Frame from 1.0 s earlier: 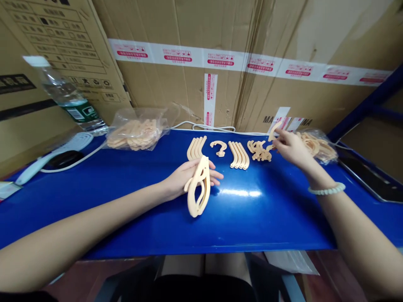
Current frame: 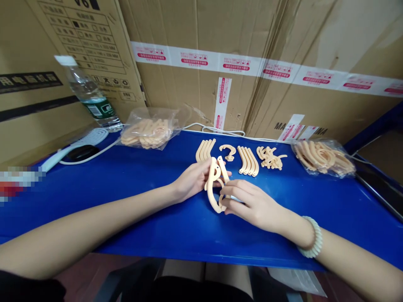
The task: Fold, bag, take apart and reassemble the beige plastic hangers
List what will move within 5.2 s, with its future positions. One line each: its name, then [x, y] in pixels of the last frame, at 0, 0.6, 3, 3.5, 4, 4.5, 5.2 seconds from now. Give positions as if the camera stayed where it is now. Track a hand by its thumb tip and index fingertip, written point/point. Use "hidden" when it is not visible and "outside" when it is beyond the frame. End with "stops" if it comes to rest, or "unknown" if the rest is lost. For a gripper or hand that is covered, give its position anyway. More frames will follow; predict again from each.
beige curved hanger arm: [210, 190] [209, 180] [212, 176] [214, 174] [215, 167] [217, 170] [206, 168]
beige curved hanger arm: [225, 181] [243, 161] stops
beige hanger hook: [220, 185] [218, 176] [221, 174] [223, 173] [222, 172] [226, 178] [220, 196]
small beige hanger clip: [216, 170] [211, 160] [214, 157] [216, 157] [227, 155] [231, 161] [240, 165]
left hand: [219, 163]/[226, 167] [217, 165]/[219, 173] [223, 175]/[222, 170] [224, 174]/[225, 164] [220, 174]/[222, 161] [219, 177]/[226, 158] [213, 170]/[219, 162]
right hand: [226, 206]/[223, 206] [250, 176]/[248, 181] unknown

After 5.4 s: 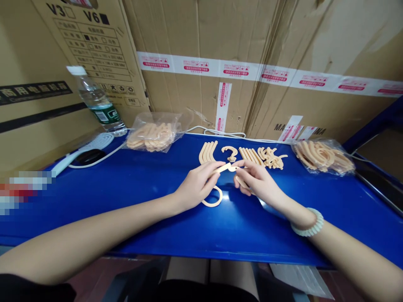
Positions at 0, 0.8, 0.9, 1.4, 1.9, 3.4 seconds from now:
beige curved hanger arm: [208, 179] [206, 187] [205, 184] [209, 188] [210, 178] [196, 158]
beige hanger hook: [216, 200] [212, 202] [210, 198] [227, 184] [223, 168] [239, 180]
small beige hanger clip: [236, 169] [236, 171] [254, 153] [273, 156] hidden hidden
left hand: [219, 173]/[227, 165] [220, 174]/[221, 183] [221, 169]/[223, 179] [215, 163]/[215, 166] [209, 156]/[209, 158] [219, 181]/[216, 187]
right hand: [235, 168]/[233, 168] [238, 172]/[238, 183] [253, 155]/[254, 165] [282, 157]/[271, 157] [224, 199]/[217, 188] [227, 185]/[228, 183]

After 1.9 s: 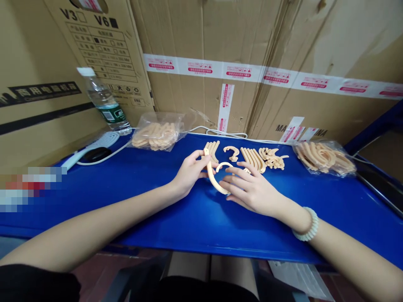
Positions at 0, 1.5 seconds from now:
beige curved hanger arm: [212, 177] [199, 157]
beige hanger hook: [225, 167] [240, 179]
left hand: [211, 155]/[211, 157] [221, 180]/[217, 185]
right hand: [225, 197]/[219, 186] [228, 184]/[229, 182]

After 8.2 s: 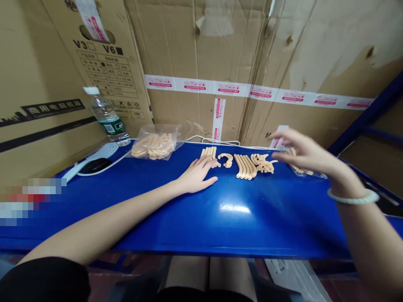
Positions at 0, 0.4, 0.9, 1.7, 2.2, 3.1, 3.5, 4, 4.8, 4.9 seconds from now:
beige hanger hook: [227, 159] [227, 159] [227, 159] [227, 159] [227, 159] [226, 150] [232, 150] stops
left hand: [217, 178]/[217, 161] [216, 178]/[217, 164] [215, 178]/[217, 165] [217, 178]/[219, 166] [219, 180]/[222, 165] [218, 179]/[221, 164] [207, 168]/[207, 165] [202, 167]/[206, 165] [204, 169]/[208, 163] [204, 169]/[208, 162]

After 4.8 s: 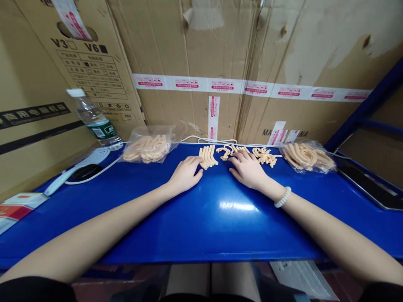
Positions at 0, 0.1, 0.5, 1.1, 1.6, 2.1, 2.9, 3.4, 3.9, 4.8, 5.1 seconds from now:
beige curved hanger arm: [201, 157] [201, 157] [201, 157] [200, 158] [196, 159] [197, 156] [210, 169] [205, 178] [207, 181] [205, 183] [203, 179]
beige hanger hook: [230, 149] [230, 149] [230, 148] [243, 133] [236, 158] [241, 174] [240, 158] [238, 169] [234, 170] stops
left hand: [201, 169]/[204, 163] [201, 169]/[205, 162] [201, 169]/[205, 163] [200, 168]/[204, 165] [201, 168]/[202, 168] [201, 167]/[203, 172] [218, 181]/[215, 170] [223, 189]/[213, 183] [224, 187]/[215, 186] [225, 190]/[215, 190] [226, 187]/[215, 184]
right hand: [230, 169]/[228, 162] [230, 167]/[229, 159] [231, 163]/[228, 157] [249, 143]/[244, 136] [251, 158]/[247, 153] [247, 162]/[247, 163] [238, 174]/[240, 163] [231, 181]/[230, 180] [231, 181]/[231, 183] [226, 181]/[232, 182] [226, 181]/[232, 183]

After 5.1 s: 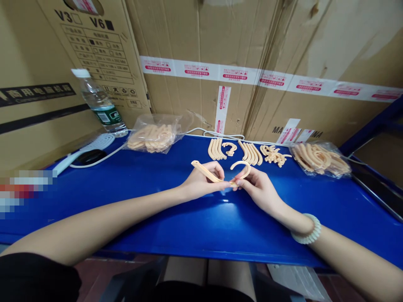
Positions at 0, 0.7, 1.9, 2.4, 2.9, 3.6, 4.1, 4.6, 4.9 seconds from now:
beige curved hanger arm: [210, 174] [209, 163] [208, 162] [208, 163] [209, 163] [212, 161] [211, 159] [202, 154] [218, 170]
beige curved hanger arm: [244, 150] [244, 150] [249, 148] [259, 154] [255, 169] [254, 170] [253, 167] [246, 169] [255, 176]
beige hanger hook: [243, 169] [233, 163] [231, 161] [225, 169] [224, 173] [231, 165] [233, 160] [225, 150] [238, 159]
left hand: [232, 185]/[221, 180] [230, 182]/[222, 172] [230, 178]/[219, 166] [228, 180]/[219, 166] [228, 185]/[221, 171] [228, 183]/[220, 170] [229, 180]/[219, 169] [212, 158]/[207, 155] [207, 167]/[204, 162]
right hand: [234, 179]/[239, 181] [248, 158]/[242, 156] [261, 154]/[259, 155] [243, 168]/[244, 165] [233, 183]/[235, 180] [231, 185]/[233, 181] [231, 179]/[234, 177] [257, 172]/[257, 169] [269, 178]/[269, 178]

